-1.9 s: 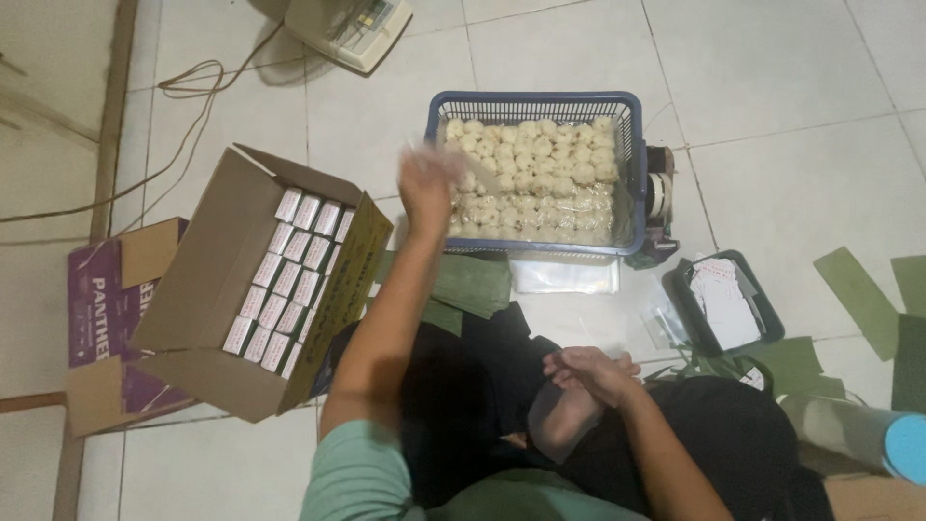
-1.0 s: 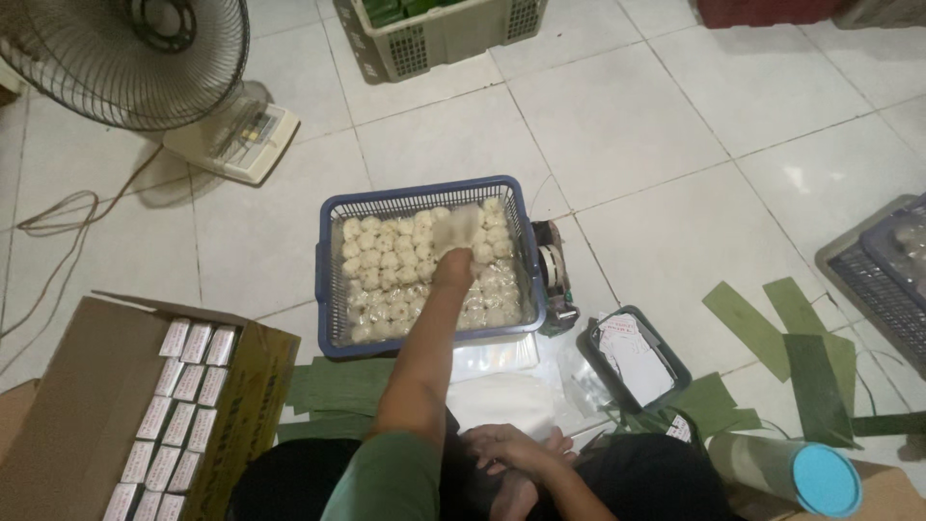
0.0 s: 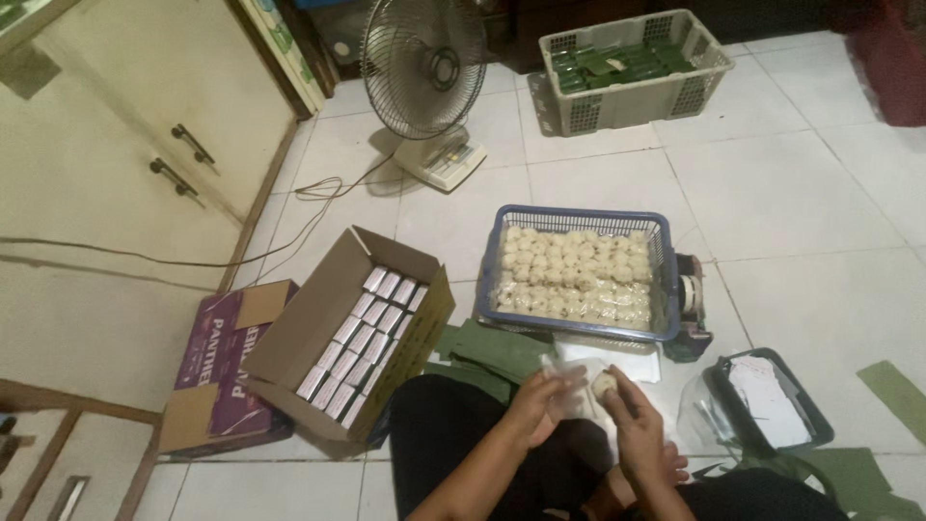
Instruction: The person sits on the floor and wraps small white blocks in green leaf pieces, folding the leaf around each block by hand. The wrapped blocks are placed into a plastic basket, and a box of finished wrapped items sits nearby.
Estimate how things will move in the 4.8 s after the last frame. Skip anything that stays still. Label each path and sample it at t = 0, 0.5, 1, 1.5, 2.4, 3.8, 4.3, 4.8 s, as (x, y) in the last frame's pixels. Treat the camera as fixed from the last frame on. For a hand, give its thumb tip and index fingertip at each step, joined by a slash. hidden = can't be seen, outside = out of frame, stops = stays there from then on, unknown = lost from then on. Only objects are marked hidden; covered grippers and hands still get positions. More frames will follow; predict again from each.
small white block: (603, 386) (593, 376) (581, 364) (585, 368) (557, 359) (600, 398) (582, 389) (578, 388)
clear plastic wrapping sheet: (567, 388) (594, 394) (601, 356) (588, 357) (560, 360) (602, 401) (572, 388) (578, 390)
green leaf wrapper: (495, 350) (495, 350) (495, 350) (495, 350) (495, 350) (513, 356) (551, 399) (579, 397)
left hand: (568, 384)/(576, 373) (585, 369)/(605, 332) (585, 369)/(567, 328) (599, 380)/(596, 340) (567, 365)/(552, 352) (481, 338)/(475, 331) (530, 362)/(566, 374) (546, 358)/(585, 349)
right hand: (602, 394)/(608, 368) (593, 397)/(598, 369) (595, 380)/(593, 358) (591, 391)/(604, 363) (574, 387)/(577, 359) (620, 417)/(620, 402) (594, 400)/(589, 381) (591, 397)/(590, 380)

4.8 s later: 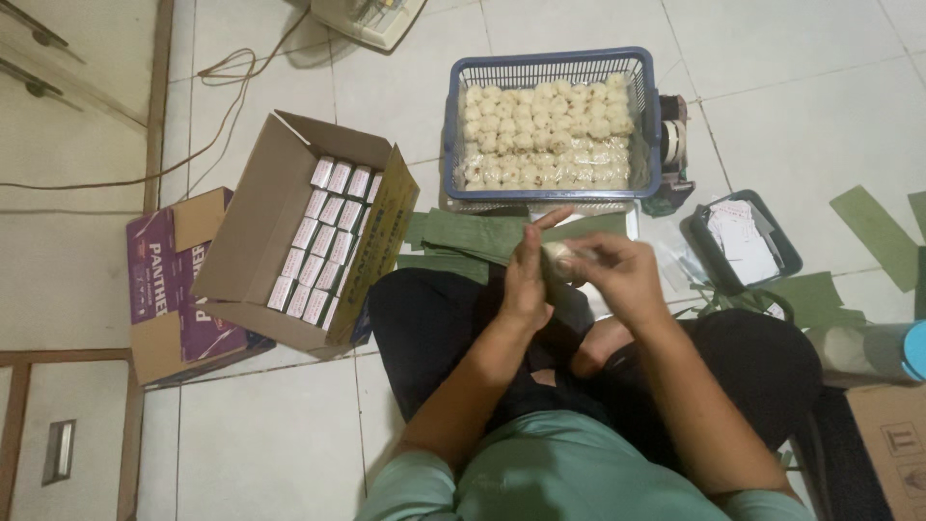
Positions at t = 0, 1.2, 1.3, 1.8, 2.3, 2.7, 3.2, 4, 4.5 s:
green leaf wrapper: (561, 266) (565, 246) (570, 257) (600, 283) (606, 282) (610, 281) (568, 247) (555, 248) (543, 287)
left hand: (523, 230)/(564, 213) (568, 258)/(553, 223) (564, 265)/(548, 235) (602, 249)/(582, 233) (651, 263)/(649, 261) (569, 228)/(568, 218) (525, 249)/(523, 252) (565, 266)/(552, 219) (549, 285)/(543, 267)
right hand: (573, 263)/(570, 245) (577, 266)/(588, 250) (569, 278)/(585, 256) (595, 283)/(600, 268) (596, 279)/(601, 269) (600, 276)/(598, 262) (585, 250)/(591, 232) (579, 253)/(577, 253) (685, 232)/(687, 225)

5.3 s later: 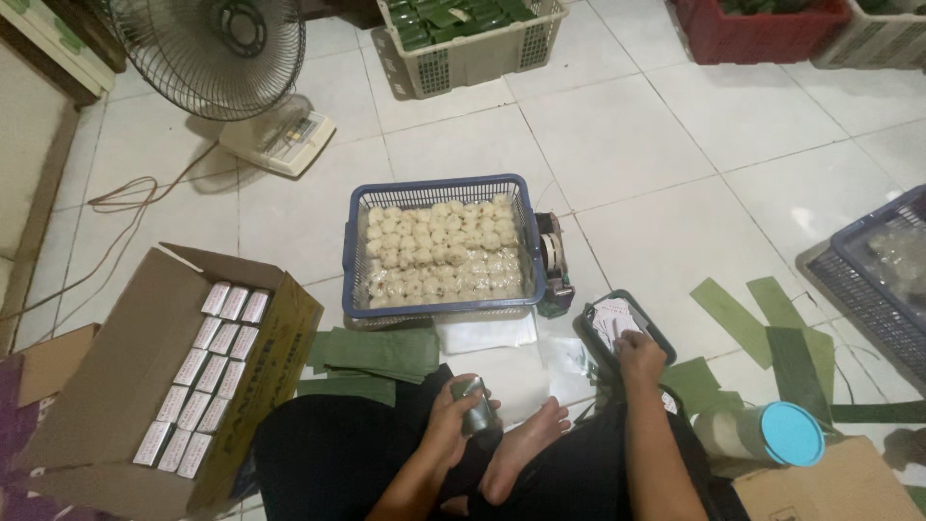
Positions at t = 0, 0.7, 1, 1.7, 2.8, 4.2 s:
green leaf wrapper: (473, 405) (417, 363) (414, 375) (415, 386) (467, 397) (467, 310)
white label with red print: (616, 321) (588, 328) (437, 465) (426, 384) hidden hidden
left hand: (477, 393)/(474, 378) (429, 356)/(420, 328) (424, 366)/(411, 331) (432, 382)/(409, 344) (451, 381)/(454, 381) (457, 325)/(447, 313)
right hand: (614, 332)/(624, 327) (591, 331)/(595, 324) (453, 452)/(450, 444) (441, 380)/(443, 365) (555, 340)/(554, 332) (560, 288)/(561, 285)

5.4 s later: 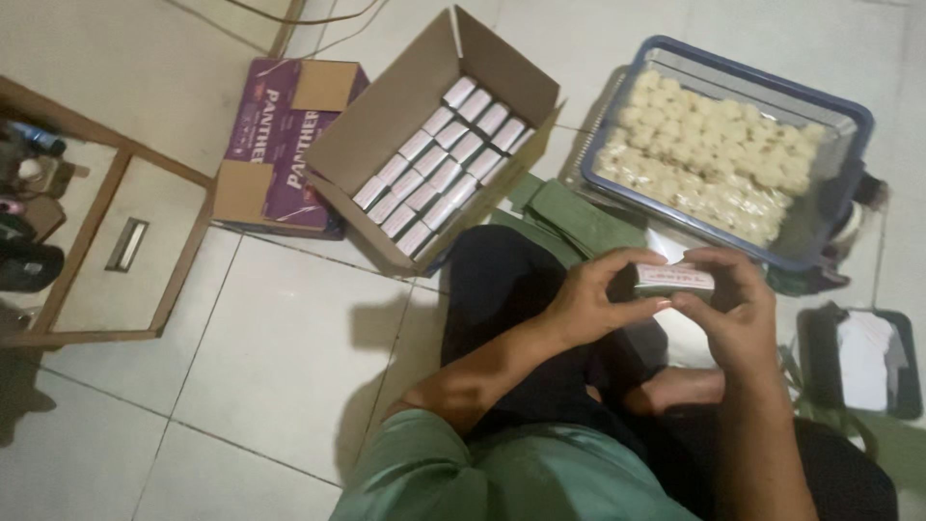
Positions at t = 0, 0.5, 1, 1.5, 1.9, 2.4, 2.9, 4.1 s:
green leaf wrapper: (673, 284) (465, 138) hidden hidden hidden hidden hidden hidden
white label with red print: (674, 275) (466, 135) hidden hidden hidden hidden hidden hidden
clear plastic wrapping sheet: hidden hidden hidden hidden hidden (776, 340) (623, 277) (605, 327)
left hand: (657, 304)/(658, 260) (476, 151)/(460, 143) (501, 179)/(484, 167) (602, 166)/(603, 149) (673, 340)/(693, 316) (664, 328)/(674, 321) (643, 310)/(640, 285) (618, 306)/(615, 299)
right hand: (676, 301)/(695, 256) (603, 290)/(608, 265) (588, 315)/(593, 296) (732, 344)/(741, 336) (747, 325)/(748, 320) (744, 325)/(745, 321) outside outside

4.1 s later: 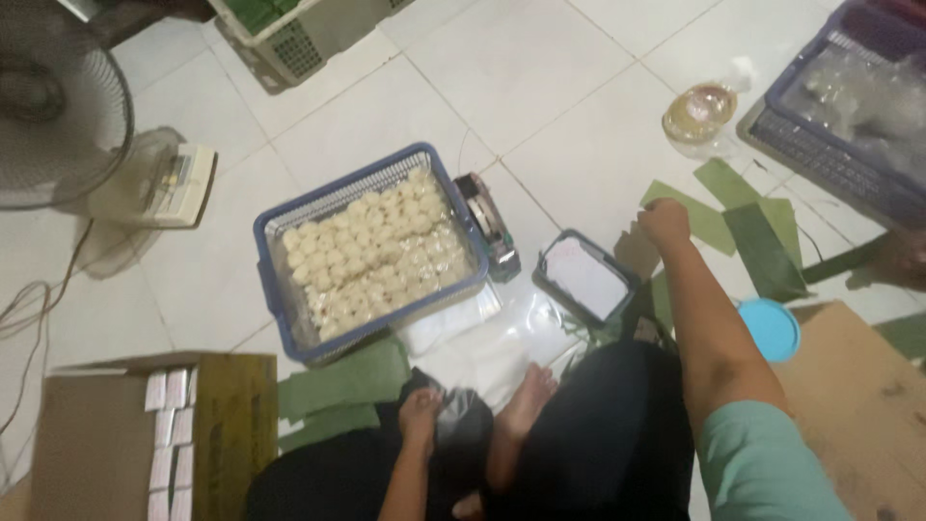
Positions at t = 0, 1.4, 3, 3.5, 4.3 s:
clear plastic wrapping sheet: (451, 412) hidden (346, 307) (399, 238) (431, 314)
left hand: (443, 389)/(437, 384) (440, 383)/(441, 382) (345, 291)/(344, 282) (401, 254)/(404, 250) (420, 319)/(416, 306)
right hand: (634, 207)/(644, 199) (636, 239)/(651, 231) (477, 381)/(455, 359) (464, 384)/(443, 367) (448, 351)/(446, 319)

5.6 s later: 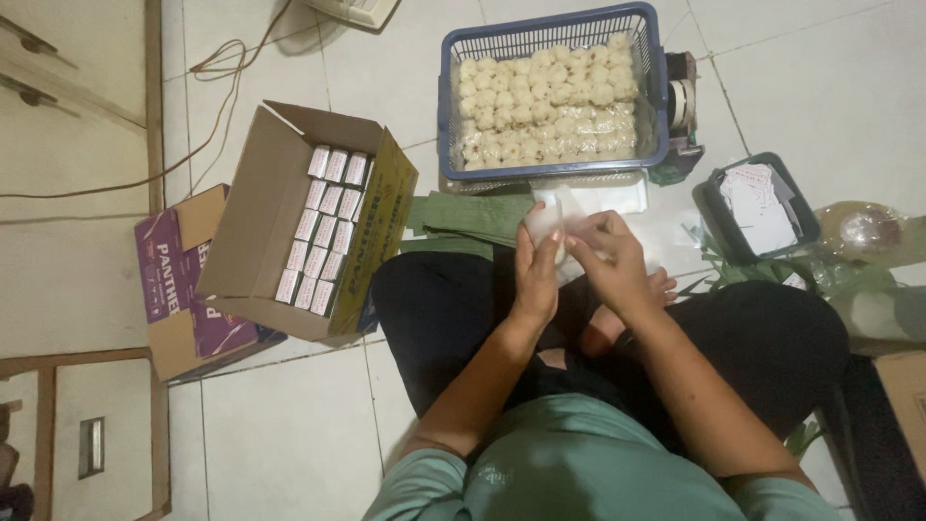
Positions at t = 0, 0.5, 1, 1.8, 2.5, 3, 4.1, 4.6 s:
clear plastic wrapping sheet: (557, 229) (559, 229) (561, 232) (593, 251) (529, 247) hidden hidden hidden
small white block: (557, 242) (559, 238) (556, 230) (593, 250) (530, 246) hidden hidden hidden
green leaf wrapper: (470, 217) (470, 217) (470, 217) (484, 215) (499, 263) (564, 232) (575, 246) (608, 249)
left hand: (551, 232)/(542, 204) (578, 239)/(567, 205) (571, 229)/(566, 220) (445, 199)/(438, 189) (500, 213)/(538, 214) (549, 225)/(545, 210) (570, 253)/(546, 224) (559, 204)/(540, 193)
right hand: (566, 245)/(566, 230) (563, 260)/(580, 224) (574, 247)/(585, 220) (611, 251)/(599, 240) (545, 250)/(541, 231) (559, 261)/(562, 243) (575, 267)/(590, 247) (600, 256)/(602, 243)

